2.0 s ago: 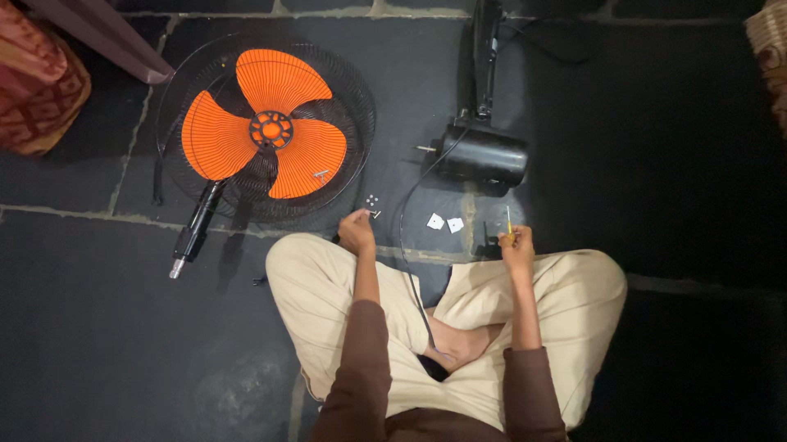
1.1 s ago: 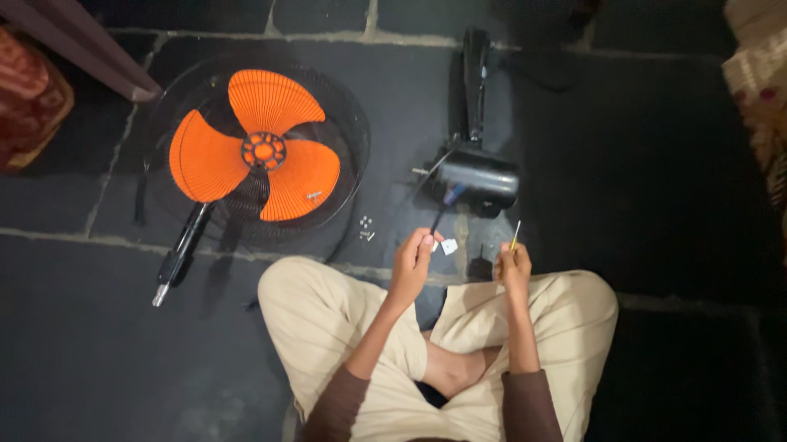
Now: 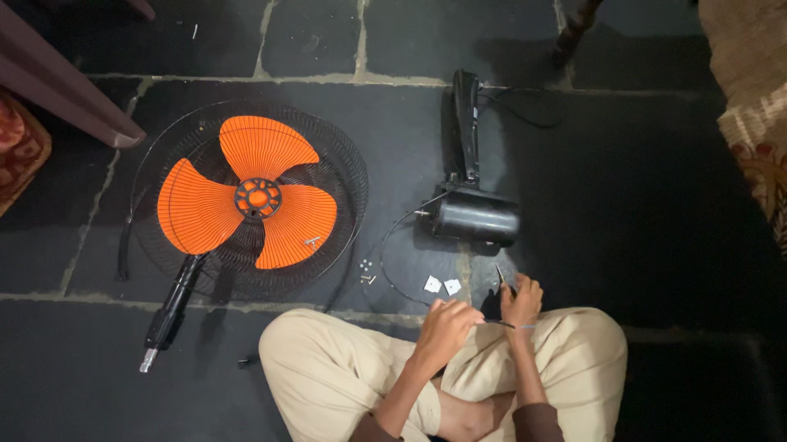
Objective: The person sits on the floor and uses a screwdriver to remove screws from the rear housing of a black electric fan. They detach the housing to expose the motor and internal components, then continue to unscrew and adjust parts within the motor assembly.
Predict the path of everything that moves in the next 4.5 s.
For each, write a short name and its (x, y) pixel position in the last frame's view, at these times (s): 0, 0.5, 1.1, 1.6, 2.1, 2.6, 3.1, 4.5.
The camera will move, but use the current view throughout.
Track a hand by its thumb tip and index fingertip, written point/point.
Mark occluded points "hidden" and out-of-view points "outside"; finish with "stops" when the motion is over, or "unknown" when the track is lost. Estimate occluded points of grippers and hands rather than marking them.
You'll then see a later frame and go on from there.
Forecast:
black power cord: (382, 246) (377, 223) (372, 208) (377, 212) (378, 208) (404, 207) (365, 236) (365, 236)
small silver screws: (368, 279) (368, 279) (368, 279) (368, 279) (368, 279) (368, 279) (368, 279) (392, 294)
left hand: (475, 320)/(479, 322) (356, 266)/(363, 257) (422, 180)/(421, 169) (431, 178)/(427, 183) (402, 183)/(401, 185) (402, 193)/(388, 176) (355, 290)/(354, 275) (389, 296)/(389, 294)
right hand: (505, 284)/(518, 276) (503, 278)/(511, 268) (482, 247)/(495, 187) (480, 246)/(481, 184) (480, 249)/(481, 187) (478, 255)/(480, 192) (440, 292)/(441, 277) (436, 299)/(425, 286)

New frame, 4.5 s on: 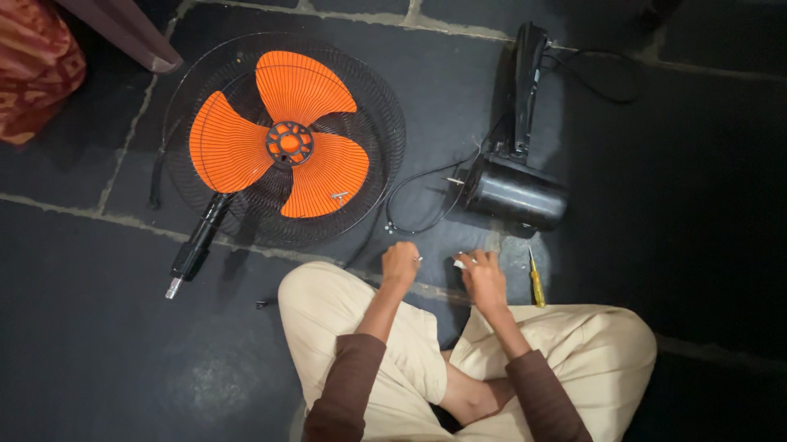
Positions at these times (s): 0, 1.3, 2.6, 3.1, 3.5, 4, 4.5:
small white square plate: (460, 263) (577, 256) (584, 259) stops
small white square plate: (471, 262) (580, 261) (587, 273) stops
small silver screws: (418, 259) (473, 268) hidden hidden hidden hidden hidden
left hand: (415, 260)/(415, 258) (468, 272)/(469, 269) (501, 267)/(504, 256) stops
right hand: (466, 272)/(456, 256) (571, 268)/(575, 247) (589, 257)/(582, 247) (593, 253)/(592, 246) (596, 254)/(595, 247) (602, 255)/(599, 247) (594, 249)/(589, 245)

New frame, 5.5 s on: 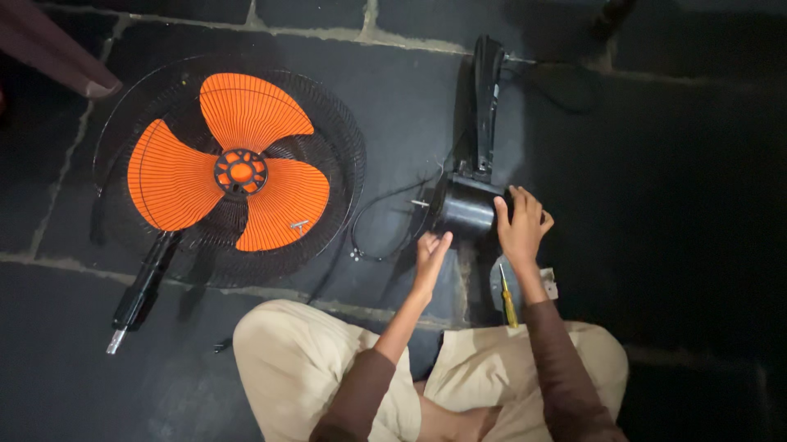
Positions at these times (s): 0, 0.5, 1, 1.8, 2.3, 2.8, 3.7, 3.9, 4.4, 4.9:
black fan motor housing with control column: (472, 201) (474, 210) (473, 213) (465, 214) (477, 242) (471, 259) stops
left hand: (449, 235)/(438, 228) (432, 219)/(470, 242) (434, 226)/(458, 239) (462, 242)/(437, 238) (484, 284)/(443, 267) (476, 330)/(446, 312) outside outside outside outside
right hand: (498, 200)/(511, 189) (493, 190)/(507, 194) (496, 197)/(507, 199) (499, 234)/(479, 230) (491, 257)/(479, 251) (511, 268)/(507, 262) (592, 245)/(605, 238) (571, 247)/(584, 239) (675, 262)/(667, 252) (627, 251)/(621, 245)

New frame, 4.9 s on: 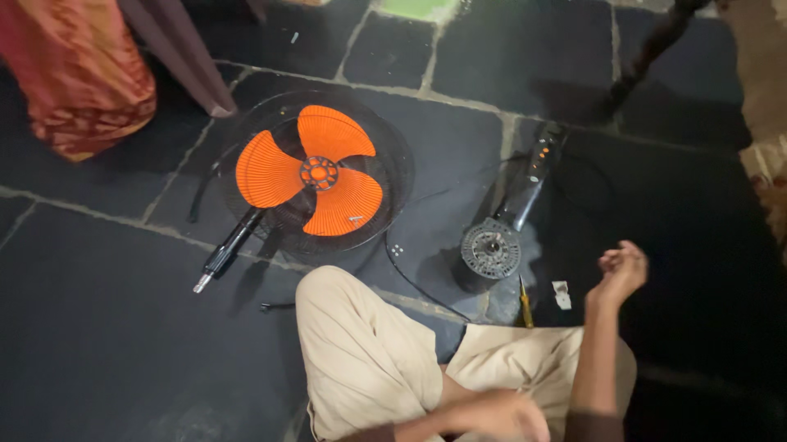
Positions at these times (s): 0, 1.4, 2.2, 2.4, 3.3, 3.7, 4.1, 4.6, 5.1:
black fan motor housing with control column: (492, 244) (492, 244) (492, 244) (492, 244) (494, 271) (487, 282) (486, 278) (485, 286) (480, 283)
small silver fastener: hidden (400, 244) (491, 307) (492, 306) hidden hidden hidden hidden (509, 267)
left hand: (529, 429)/(532, 435) (407, 238)/(408, 236) (484, 302)/(484, 300) (491, 306)/(492, 308) (476, 253)/(481, 245) (469, 270)/(470, 258) (450, 261)/(469, 255) (447, 280)/(459, 275) (490, 324)/(455, 271)
right hand: (628, 246)/(623, 242) (388, 429)/(391, 435) (500, 318)/(501, 302) (496, 314)/(497, 306) (535, 264)/(523, 267) (525, 271)/(521, 273) (524, 273)/(520, 274) (524, 273)/(521, 272) (504, 266)/(500, 266)

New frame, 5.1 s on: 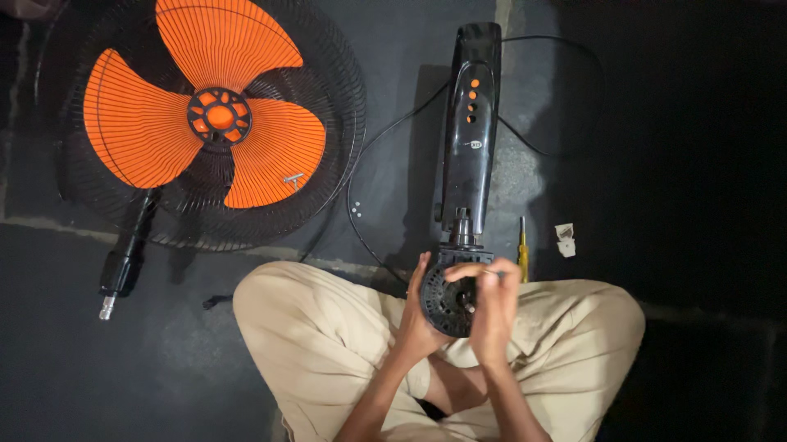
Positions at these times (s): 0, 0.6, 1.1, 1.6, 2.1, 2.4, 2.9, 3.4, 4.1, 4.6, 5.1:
black fan motor housing with control column: (457, 282) (443, 280) (439, 296) (436, 293) (440, 290) (456, 277) (461, 280) (460, 278) (464, 271) stops
small silver fastener: (496, 273) (475, 276) hidden hidden hidden hidden hidden hidden (517, 251) (496, 291) (482, 285)
left hand: (474, 321)/(423, 258) (470, 333)/(421, 268) (469, 354)/(412, 284) (466, 339)/(413, 279) (434, 355)/(415, 272) (437, 314)/(418, 265) (439, 318)/(428, 261) (418, 277)/(436, 255) (444, 263)/(439, 245) (441, 258)/(437, 245) (441, 256)/(438, 248)
right hand: (489, 274)/(484, 270) (476, 278)/(468, 273) (472, 283)/(462, 280) (467, 277)/(453, 277) (480, 279)/(468, 274) (524, 265)/(516, 261) (507, 267)/(501, 263) (507, 267)/(501, 263) (519, 260)/(518, 255) (501, 301)/(500, 288) (488, 298)/(485, 287)

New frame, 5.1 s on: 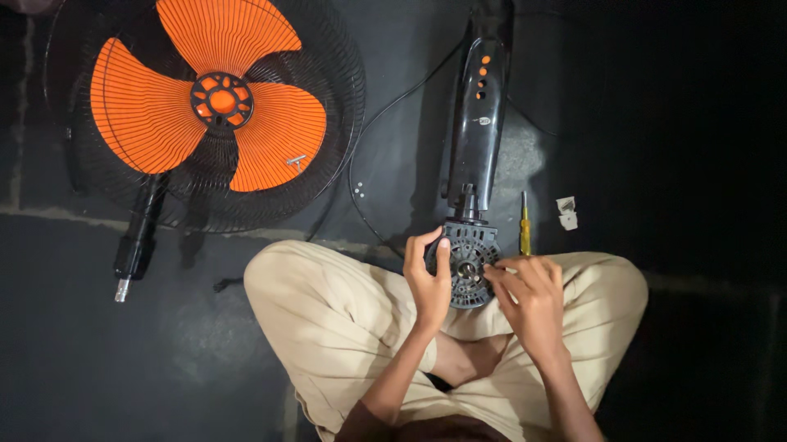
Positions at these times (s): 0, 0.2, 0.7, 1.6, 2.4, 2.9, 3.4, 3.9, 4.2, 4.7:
yellow screwdriver: (524, 227) (524, 227) (524, 227) (524, 227) (526, 204) (594, 280) (625, 357) (544, 305) (528, 293) (531, 291)
left hand: (444, 240)/(441, 232) (442, 241)/(439, 233) (440, 242)/(438, 235) (438, 247)/(433, 239) (430, 252)/(430, 243) (428, 251)/(431, 241) (429, 253)/(432, 241) (433, 247)/(435, 236) stops
right hand: (492, 280)/(489, 269) (489, 281)/(487, 272) (506, 308)/(486, 272) (551, 264)/(541, 249) (525, 222)/(530, 213) (606, 286)/(609, 279) (610, 363)/(636, 359) (540, 318)/(550, 303) (526, 307)/(532, 290) (530, 300)/(534, 286)

